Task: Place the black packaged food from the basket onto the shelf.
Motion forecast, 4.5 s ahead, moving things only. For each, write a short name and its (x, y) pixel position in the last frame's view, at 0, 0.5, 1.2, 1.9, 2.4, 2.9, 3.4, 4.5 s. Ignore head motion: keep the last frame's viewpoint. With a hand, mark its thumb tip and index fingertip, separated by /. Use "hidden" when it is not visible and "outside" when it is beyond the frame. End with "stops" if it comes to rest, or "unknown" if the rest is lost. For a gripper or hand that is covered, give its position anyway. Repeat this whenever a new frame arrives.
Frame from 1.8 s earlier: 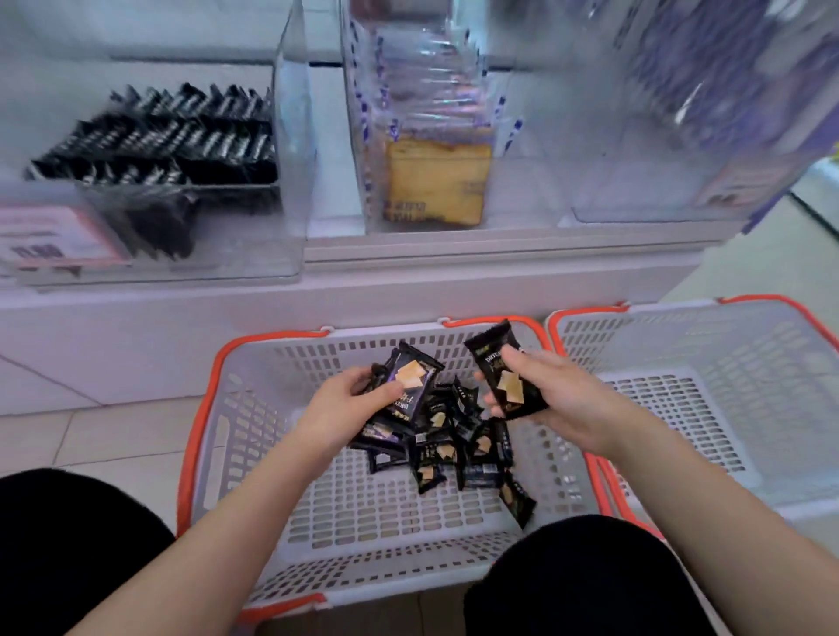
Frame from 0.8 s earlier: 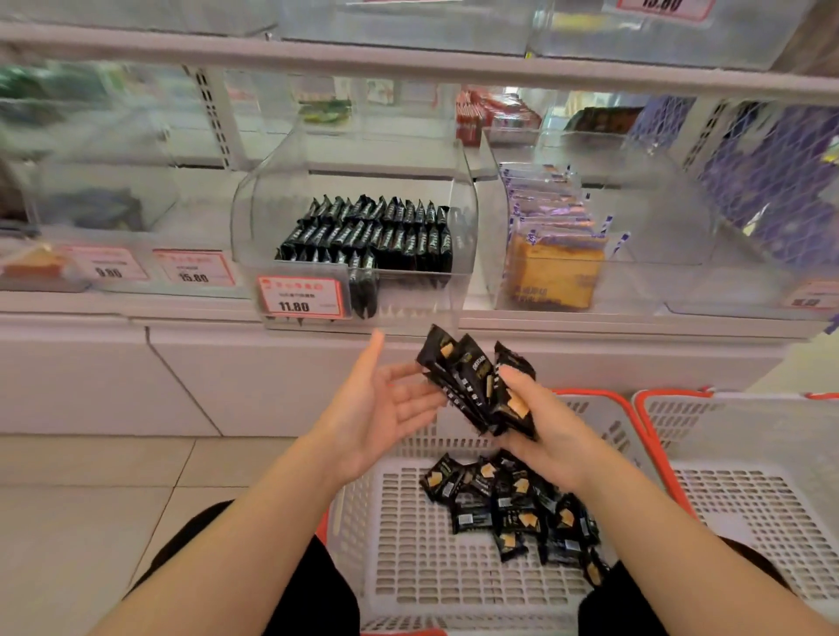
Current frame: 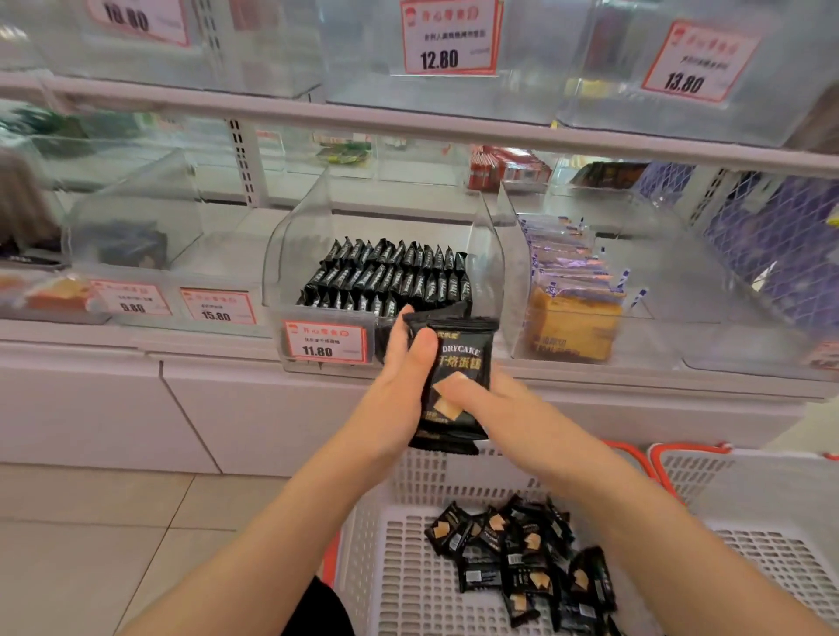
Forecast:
bunch of black snack packets: (450, 378) (436, 275) (421, 334) stops
black dry cake packet: (456, 374) (442, 286) hidden hidden hidden hidden hidden hidden
left hand: (434, 320)/(417, 300) (396, 275)/(400, 266) (417, 342)/(393, 318) (425, 345)/(401, 317) (419, 328)/(409, 305) (456, 340)/(450, 345) (506, 544)/(496, 539) (493, 601)/(483, 570)
right hand: (429, 378)/(421, 368) (411, 267)/(433, 276) (413, 347)/(432, 336) (435, 347)/(439, 343) (442, 333)/(444, 328) (472, 338)/(463, 349) (591, 573)/(593, 577) (568, 595)/(566, 573)

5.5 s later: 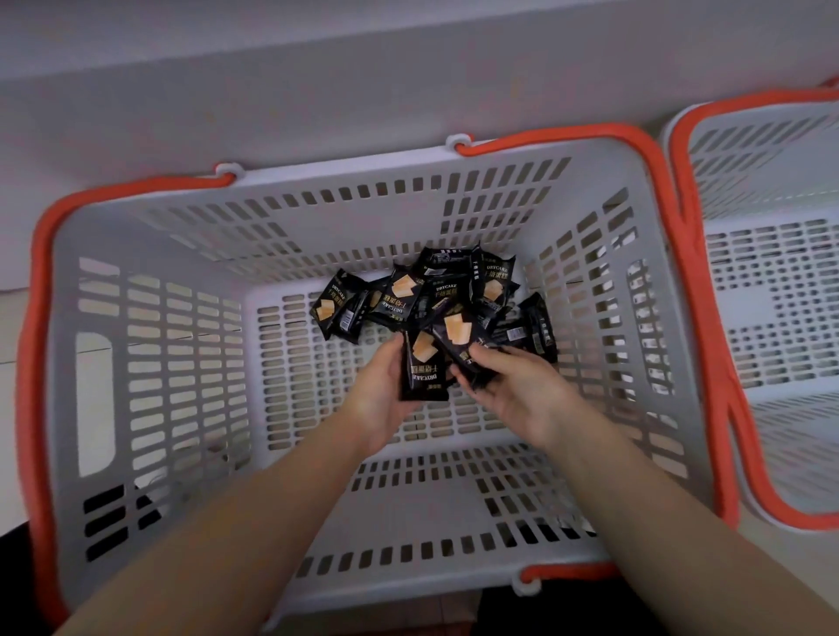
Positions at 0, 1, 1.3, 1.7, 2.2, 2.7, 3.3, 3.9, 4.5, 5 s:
small stack of black snack packets: (423, 363) (342, 381) (359, 350) (40, 354) hidden hidden hidden hidden hidden hidden
black dry cake packet: (463, 344) (469, 289) (426, 304) hidden hidden hidden hidden hidden hidden hidden
left hand: (405, 335)/(440, 338) (346, 359)/(338, 352) (357, 319)/(364, 312) (79, 258)/(166, 257) unknown
right hand: (462, 352)/(460, 346) (455, 329)/(438, 307) (454, 312)/(436, 282) unknown

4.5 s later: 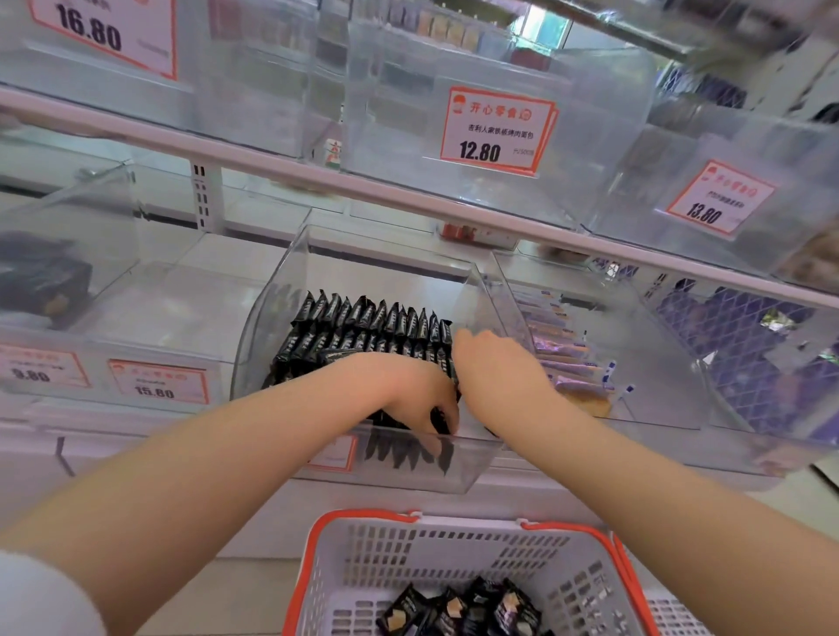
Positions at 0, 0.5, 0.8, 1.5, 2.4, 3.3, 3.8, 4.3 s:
small stack of black snack packets: hidden hidden hidden hidden (364, 325) (308, 290) (323, 302) (323, 302)
black dry cake packet: (454, 351) (461, 417) (462, 424) (463, 450) (462, 448) hidden hidden hidden
left hand: (450, 444)/(460, 427) (411, 408)/(418, 386) (415, 422)/(409, 389) (395, 420)/(405, 383) (382, 345)/(372, 273) (286, 345)/(290, 310) (380, 345)/(388, 325) (455, 443)/(444, 396)
right hand: (480, 365)/(468, 352) (455, 383)/(454, 382) (451, 389)/(456, 398) (432, 430)/(422, 389) (353, 326)/(357, 326) (298, 311)/(309, 288) (426, 392)/(416, 373) (468, 418)/(464, 407)

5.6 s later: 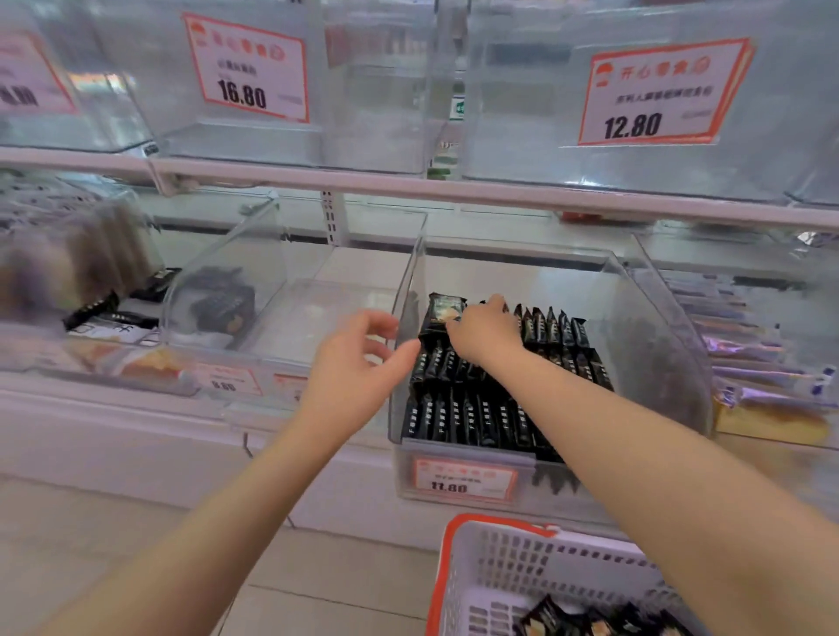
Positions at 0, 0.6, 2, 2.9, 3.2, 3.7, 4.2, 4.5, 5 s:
small stack of black snack packets: (443, 316) (433, 284) (433, 307) stops
black dry cake packet: hidden hidden (551, 631) (551, 631) (551, 631) (551, 631) (554, 622) (536, 625) (590, 602)
left hand: (418, 342)/(405, 325) (423, 351)/(416, 334) outside outside/(521, 609) outside/(552, 621) outside outside/(571, 631) outside/(533, 616) (596, 602)/(615, 605)
right hand: (458, 321)/(471, 318) (447, 293)/(445, 274) outside outside/(654, 633) outside outside outside outside outside

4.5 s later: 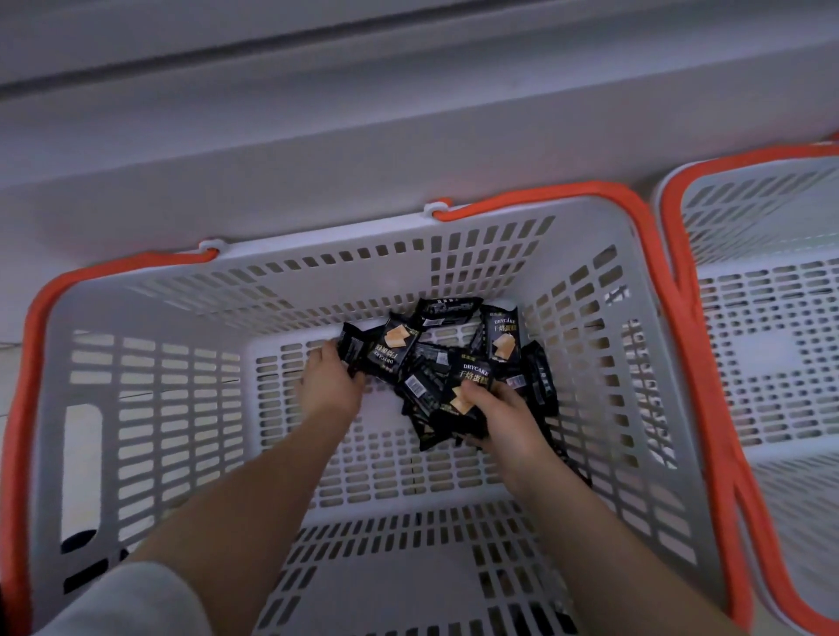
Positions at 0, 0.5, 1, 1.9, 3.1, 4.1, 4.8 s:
bunch of black snack packets: (465, 393) (445, 368) hidden hidden outside outside outside
black dry cake packet: (351, 349) (319, 327) outside hidden hidden hidden hidden
left hand: (360, 372)/(336, 345) (298, 331)/(321, 328) unknown
right hand: (459, 380)/(461, 381) (429, 364)/(421, 360) unknown

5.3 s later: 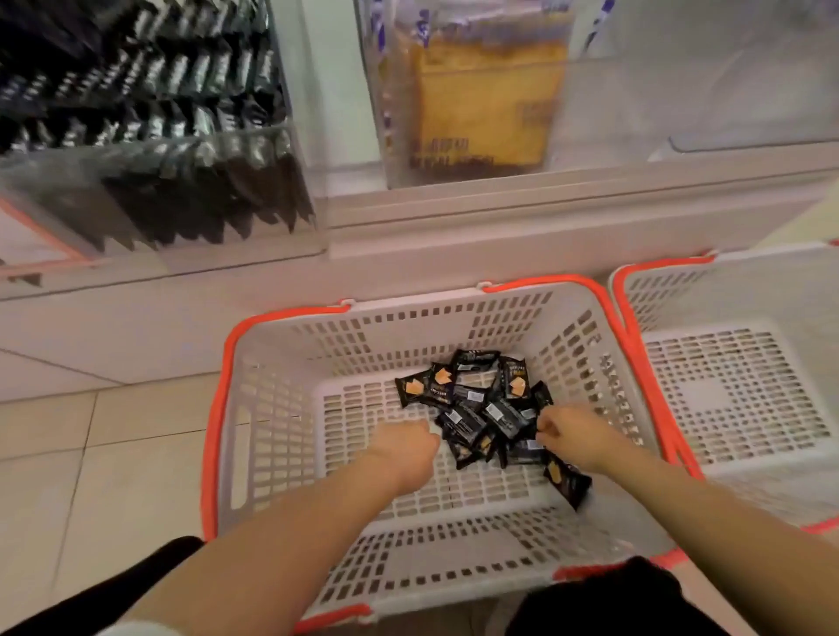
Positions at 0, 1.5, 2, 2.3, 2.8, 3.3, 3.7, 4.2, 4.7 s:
bunch of black snack packets: hidden (483, 408) (469, 435) (477, 429) (506, 420) (504, 407) (493, 379) (309, 304) outside
black dry cake packet: (442, 382) (442, 382) (442, 382) (442, 382) (440, 381) (456, 413) (459, 428) (242, 252) outside
left hand: (424, 445)/(424, 440) (458, 397)/(467, 399) (469, 403)/(473, 412) (461, 386)/(475, 407) (450, 393)/(423, 377) (447, 428)/(453, 393) (436, 436)/(469, 401) (236, 295)/(292, 249) outside
right hand: (537, 431)/(546, 436) (489, 409)/(483, 398) (479, 430)/(463, 408) (483, 427)/(475, 406) (501, 419)/(504, 407) (502, 406)/(507, 390) (493, 403)/(471, 373) (318, 316)/(280, 246) outside

